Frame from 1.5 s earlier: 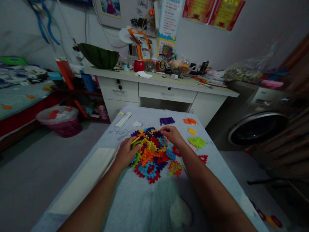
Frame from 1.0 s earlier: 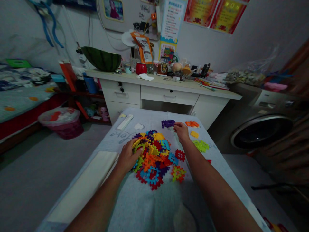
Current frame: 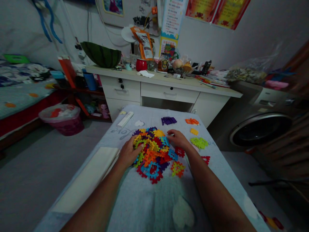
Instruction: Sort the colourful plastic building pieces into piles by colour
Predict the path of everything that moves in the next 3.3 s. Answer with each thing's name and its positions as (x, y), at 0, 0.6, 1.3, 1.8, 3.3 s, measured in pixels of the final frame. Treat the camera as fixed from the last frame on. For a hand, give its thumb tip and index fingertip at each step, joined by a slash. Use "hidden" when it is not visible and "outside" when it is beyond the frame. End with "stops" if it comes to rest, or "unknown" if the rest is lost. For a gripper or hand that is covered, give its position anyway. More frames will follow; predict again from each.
blue square piece: (165, 140) (170, 139) (214, 176) (214, 179) (214, 180)
red square piece: (180, 152) (180, 152) (180, 152) (180, 152) (210, 161)
right hand: (168, 137)/(167, 135) (171, 146)/(167, 135) (222, 186)/(209, 169) (215, 187)/(208, 173) (214, 160)/(213, 158)

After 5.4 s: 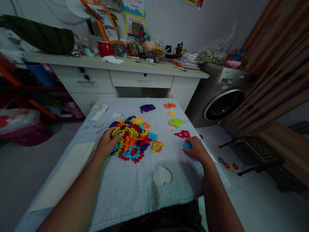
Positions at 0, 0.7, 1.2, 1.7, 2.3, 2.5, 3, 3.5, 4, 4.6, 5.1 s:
lime green plastic piece: (156, 146) (158, 146) (166, 130) (172, 123) (170, 125) stops
blue square piece: (153, 136) (153, 136) (153, 136) (153, 136) (153, 136) (153, 136) (160, 130) (185, 144) (186, 149) stops
right hand: (185, 149)/(185, 143) (164, 147)/(159, 145) (170, 134)/(168, 135) (177, 124)/(174, 125) (171, 128)/(169, 126) (159, 134)/(158, 131) (164, 129)/(162, 130) (186, 139)/(185, 143) (188, 148)/(185, 145) (180, 137)/(179, 132) (158, 154)/(157, 144)

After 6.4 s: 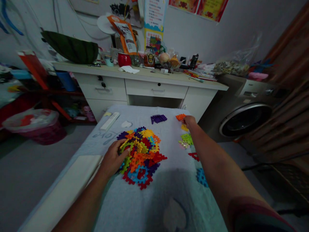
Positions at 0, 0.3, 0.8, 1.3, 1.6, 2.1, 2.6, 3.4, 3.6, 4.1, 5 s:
blue square piece: (152, 140) (152, 140) (152, 140) (151, 141) (158, 140) (201, 173) (207, 188) (211, 199) stops

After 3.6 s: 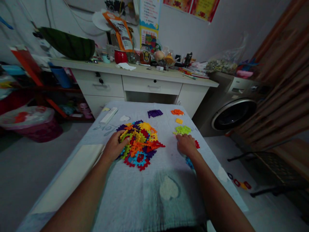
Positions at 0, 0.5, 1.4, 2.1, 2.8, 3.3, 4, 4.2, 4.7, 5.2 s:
red triangle piece: (158, 145) (158, 145) (159, 145) (182, 138) (186, 143) stops
orange triangle piece: hidden hidden hidden (155, 146) (155, 146) (155, 146) (163, 138) (171, 130) (176, 112) (172, 111)
right hand: (180, 141)/(178, 137) (178, 141)/(177, 133) (166, 144)/(164, 139) (188, 138)/(183, 137) (190, 145)/(188, 143) (169, 145)/(168, 142) (171, 141)/(168, 140) (177, 131)/(175, 131) (178, 113)/(179, 113) (171, 106)/(173, 106)

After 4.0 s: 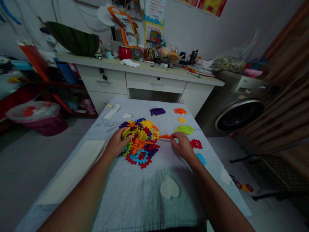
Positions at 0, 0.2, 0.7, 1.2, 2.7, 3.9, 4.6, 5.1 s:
orange triangle piece: (166, 137) (173, 129) (179, 111) (175, 110) stops
red square piece: (147, 131) (147, 131) (147, 131) (147, 131) (178, 125) (195, 141) stops
orange square piece: hidden hidden hidden hidden (140, 143) (150, 143) (170, 128) (184, 111)
right hand: (173, 140)/(170, 139) (180, 130)/(178, 130) (181, 112)/(182, 112) (175, 104)/(176, 104) (183, 128)/(184, 127) (159, 146)/(156, 145) (174, 128)/(174, 125) (186, 113)/(190, 111)

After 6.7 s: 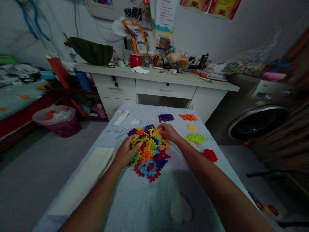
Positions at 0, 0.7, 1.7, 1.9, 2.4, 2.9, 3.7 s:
yellow plastic piece: (156, 131) (194, 126) (194, 128) stops
lime green square piece: hidden (157, 140) (157, 140) (155, 141) (180, 133) (200, 138) (201, 140)
right hand: (161, 133)/(157, 130) (200, 126)/(198, 125) (156, 146)/(155, 138) (154, 147)/(154, 144) (182, 133)/(183, 130) (206, 136)/(206, 136) (164, 150)/(161, 146)

